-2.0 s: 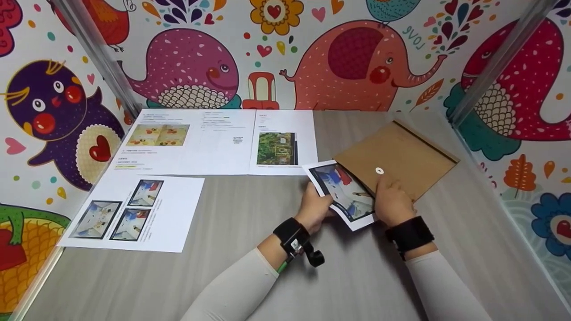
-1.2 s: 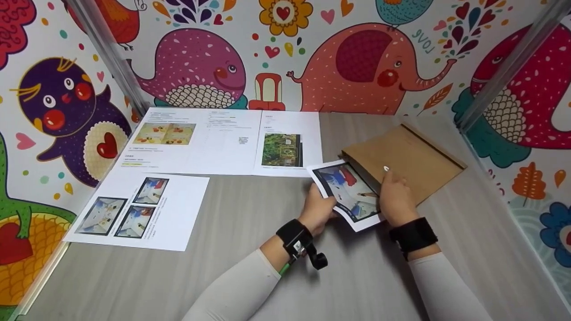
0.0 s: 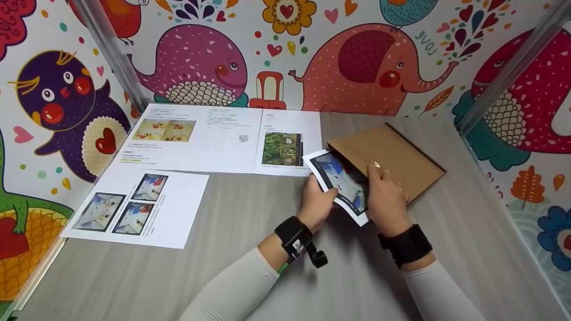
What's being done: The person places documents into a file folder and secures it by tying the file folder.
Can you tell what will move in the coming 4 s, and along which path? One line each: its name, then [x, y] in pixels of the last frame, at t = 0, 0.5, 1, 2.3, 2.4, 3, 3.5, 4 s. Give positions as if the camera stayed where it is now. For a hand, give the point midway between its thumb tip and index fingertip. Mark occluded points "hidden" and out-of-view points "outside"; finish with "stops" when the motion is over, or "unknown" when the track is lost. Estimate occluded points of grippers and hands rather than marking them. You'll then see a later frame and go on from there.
brown paper file folder: [387, 164] [377, 167] [367, 170] [399, 171] stops
left hand: [334, 186] [334, 193] [333, 196] [333, 192] [333, 191] [331, 192] [326, 188] [271, 177]
right hand: [375, 181] [367, 181] [360, 184] [385, 184] [387, 185] [369, 196] [360, 191] [331, 180]

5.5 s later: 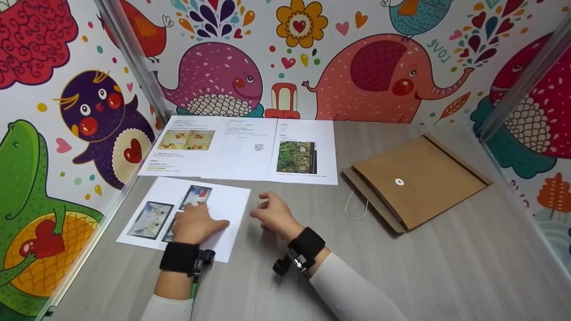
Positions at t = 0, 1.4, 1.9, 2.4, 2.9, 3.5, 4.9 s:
sheet with three photos: [186, 217] [229, 224] [241, 222] [251, 214] [251, 215] [255, 216] [317, 173]
left hand: [216, 220] [203, 216] [206, 211] [207, 201] [208, 202] [217, 207] [280, 174]
right hand: [254, 209] [273, 217] [273, 214] [280, 205] [282, 204] [295, 192] [390, 196]

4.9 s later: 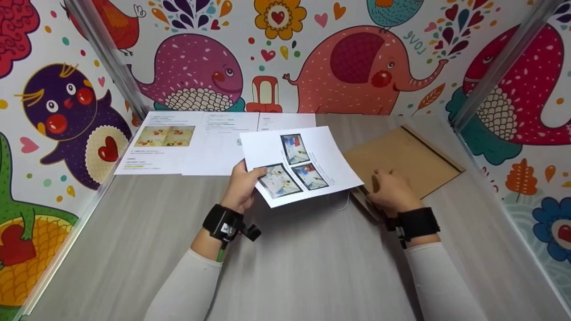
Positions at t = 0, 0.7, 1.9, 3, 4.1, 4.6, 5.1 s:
sheet with three photos: [300, 166] [302, 166] [317, 185] [318, 180] [328, 191] [329, 193] [328, 187]
left hand: [263, 168] [268, 167] [281, 179] [285, 180] [292, 187] [291, 188] [286, 182]
right hand: [371, 186] [379, 185] [384, 173] [381, 173] [386, 176] [388, 174] [391, 173]

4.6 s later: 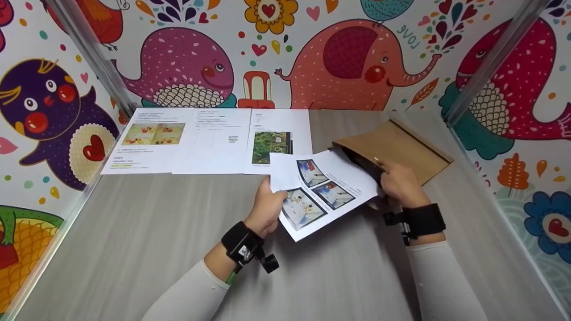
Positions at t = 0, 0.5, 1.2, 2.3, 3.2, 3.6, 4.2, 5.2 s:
sheet with three photos: [323, 191] [321, 185] [325, 183] [323, 179] [344, 189] [344, 192] [347, 187] [350, 179]
left hand: [284, 187] [279, 181] [283, 183] [282, 177] [315, 187] [316, 193] [321, 189] [323, 181]
right hand: [382, 170] [385, 170] [385, 168] [383, 169] [374, 183] [370, 183] [376, 169] [387, 163]

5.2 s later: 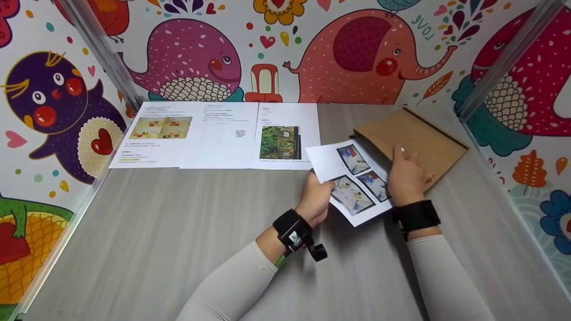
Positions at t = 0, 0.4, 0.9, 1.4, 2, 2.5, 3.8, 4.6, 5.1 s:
brown paper file folder: [410, 150] [413, 152] [400, 152] [392, 150] [373, 154] [383, 157] [405, 164] [410, 164] [411, 163]
left hand: [332, 177] [341, 172] [344, 166] [348, 170] [342, 170] [337, 174] [332, 170] [332, 168] [299, 151]
right hand: [399, 159] [401, 157] [388, 160] [387, 168] [374, 172] [375, 176] [385, 176] [379, 182] [367, 168]

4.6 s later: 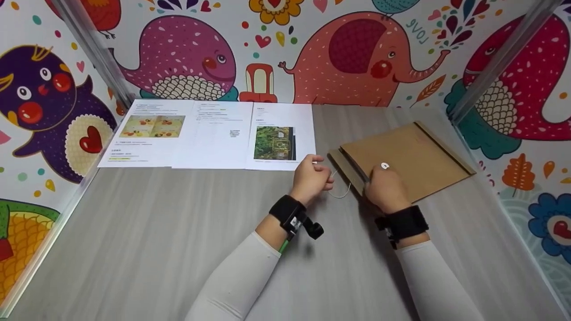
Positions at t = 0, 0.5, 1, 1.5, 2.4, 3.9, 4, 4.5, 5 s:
sheet with green photo: [281, 136] [281, 136] [282, 137] [284, 139] [290, 149] [314, 159] [320, 163] [311, 189] [314, 193]
left hand: [326, 169] [294, 152] [265, 152] [269, 166] [272, 169] [276, 149] [274, 146] [262, 145] [269, 163]
right hand: [373, 184] [361, 170] [320, 158] [316, 163] [317, 163] [342, 163] [348, 166] [348, 180] [348, 182]

